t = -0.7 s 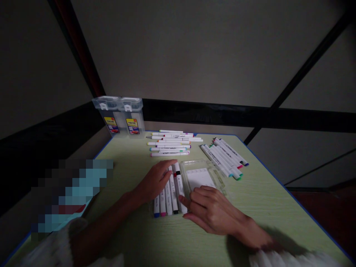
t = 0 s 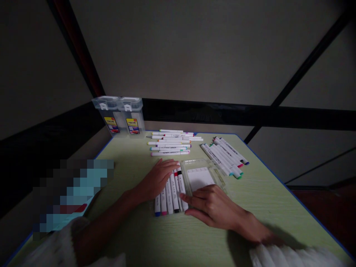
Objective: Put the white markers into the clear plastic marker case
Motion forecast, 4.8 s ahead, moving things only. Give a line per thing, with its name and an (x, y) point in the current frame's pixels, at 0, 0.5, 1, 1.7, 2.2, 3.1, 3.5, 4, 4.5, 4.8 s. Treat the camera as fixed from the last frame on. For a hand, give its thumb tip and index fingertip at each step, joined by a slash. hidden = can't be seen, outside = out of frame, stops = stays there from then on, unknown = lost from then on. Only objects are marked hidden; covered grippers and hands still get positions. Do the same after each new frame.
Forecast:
left hand: (171, 172)/(181, 167) (172, 174)/(182, 170) (172, 176)/(183, 171) (172, 175)/(184, 173) (172, 176)/(184, 173) (171, 177)/(184, 176) (171, 177)/(185, 176) (169, 172)/(180, 165) (155, 157)/(161, 149) (154, 158)/(158, 151)
right hand: (186, 214)/(180, 198) (188, 213)/(182, 198) (193, 216)/(184, 196) (194, 212)/(185, 204) (192, 211)/(186, 208) (192, 211)/(189, 210) (192, 211)/(189, 212) (192, 211)/(188, 210) stops

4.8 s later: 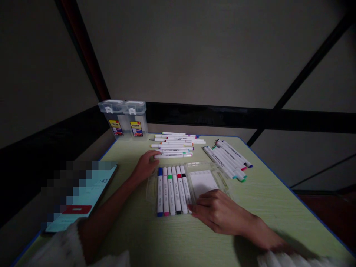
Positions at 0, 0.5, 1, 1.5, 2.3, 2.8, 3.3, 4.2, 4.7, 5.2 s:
white marker with pink ends: (173, 156) (173, 156) (174, 159) (174, 159) (177, 156) (179, 157) (182, 157) (195, 159) (207, 169) (206, 168)
left hand: (157, 160)/(161, 154) (156, 161)/(159, 155) (157, 162)/(160, 158) (157, 162)/(160, 161) (161, 155)/(161, 154) (162, 155)/(163, 154) (165, 156)/(165, 156) (176, 164)/(175, 166) (188, 180)/(187, 178) (193, 189)/(189, 188)
right hand: (194, 214)/(191, 212) (194, 214)/(190, 212) (195, 214)/(203, 213) (194, 212)/(200, 213) (191, 211)/(196, 212) (191, 213)/(194, 215) (192, 208)/(196, 212) (197, 196)/(187, 175) (200, 192)/(198, 164) (197, 193)/(194, 170)

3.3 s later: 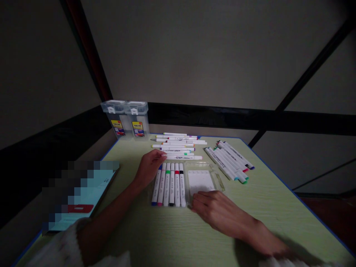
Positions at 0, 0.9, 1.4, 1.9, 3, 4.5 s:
white marker with pink ends: (183, 157) (196, 160) (209, 170) (208, 169) (194, 182) (188, 190)
left hand: (166, 156)/(167, 156) (177, 165)/(176, 166) (189, 180)/(188, 179) (195, 190)/(190, 189) (180, 181)/(181, 183) (179, 175)/(187, 158)
right hand: (193, 209)/(197, 214) (198, 197)/(188, 175) (201, 193)/(199, 165) (198, 193)/(196, 170) (189, 214)/(186, 187) (191, 225)/(180, 193)

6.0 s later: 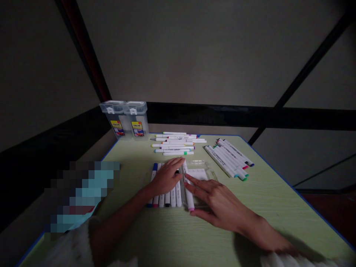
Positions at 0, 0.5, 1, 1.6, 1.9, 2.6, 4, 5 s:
left hand: (180, 175)/(186, 160) (179, 172)/(186, 158) (179, 172)/(185, 158) (179, 172)/(185, 157) (177, 171)/(183, 156) (176, 171)/(186, 159) (170, 169)/(177, 160) (169, 168)/(175, 160)
right hand: (192, 212)/(184, 186) (192, 210)/(183, 188) (191, 206)/(182, 190) (191, 205)/(182, 189) (191, 205)/(181, 187) (191, 204)/(181, 187) (187, 215)/(178, 194) (195, 206)/(186, 187)

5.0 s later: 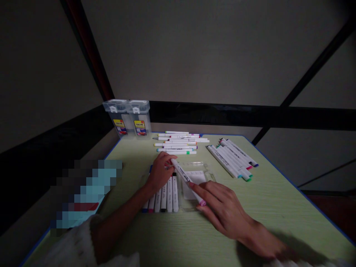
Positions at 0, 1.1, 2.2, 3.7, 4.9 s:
white marker with pink ends: (187, 181) (220, 183) (204, 169) (217, 157) (220, 159)
left hand: (172, 167)/(178, 160) (188, 181)/(186, 179) (203, 204)/(194, 195) (186, 179)/(186, 183) (184, 178)/(184, 183)
right hand: (199, 206)/(189, 187) (207, 186)/(203, 178) (200, 186)/(197, 190) (226, 170)/(227, 176) (228, 171)/(230, 170)

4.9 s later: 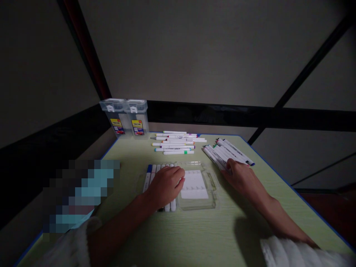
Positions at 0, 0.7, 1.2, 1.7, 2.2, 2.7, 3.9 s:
left hand: (181, 178)/(181, 182) (177, 173)/(178, 170) (175, 170)/(172, 156) (176, 171)/(173, 158) (175, 170)/(172, 162) (175, 169)/(173, 163) (169, 163)/(173, 159)
right hand: (225, 171)/(227, 170) (216, 174)/(220, 180) (212, 176)/(216, 183) stops

